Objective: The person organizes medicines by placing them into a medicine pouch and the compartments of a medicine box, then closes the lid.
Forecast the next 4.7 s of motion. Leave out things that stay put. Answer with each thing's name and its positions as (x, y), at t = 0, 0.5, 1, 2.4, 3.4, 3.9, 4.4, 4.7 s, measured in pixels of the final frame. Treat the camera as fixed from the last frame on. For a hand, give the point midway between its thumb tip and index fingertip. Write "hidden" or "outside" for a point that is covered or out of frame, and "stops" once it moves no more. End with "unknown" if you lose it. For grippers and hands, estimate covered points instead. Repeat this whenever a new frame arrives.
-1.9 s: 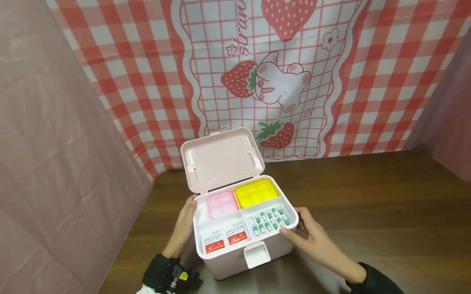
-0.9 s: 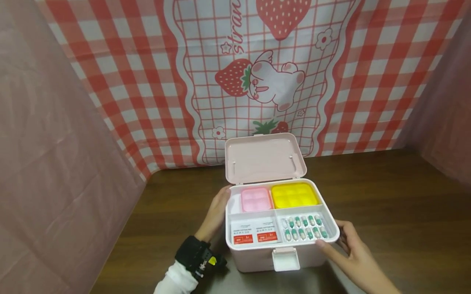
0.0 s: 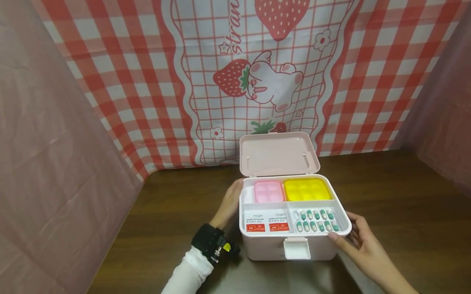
left hand: (249, 179) (250, 179) (250, 180) (245, 169) (247, 165) (241, 167) (243, 184) (247, 196)
right hand: (338, 223) (338, 205) unknown

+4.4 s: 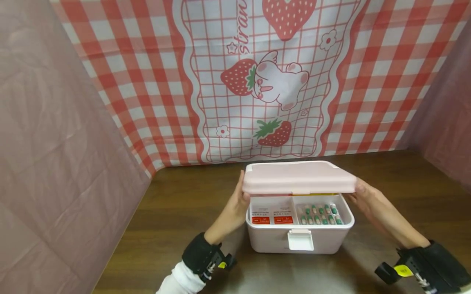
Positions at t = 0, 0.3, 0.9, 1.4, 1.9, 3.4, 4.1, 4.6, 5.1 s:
left hand: (249, 180) (252, 192) (255, 204) (270, 215) (288, 224) (294, 231) (296, 230) (295, 231) (294, 225)

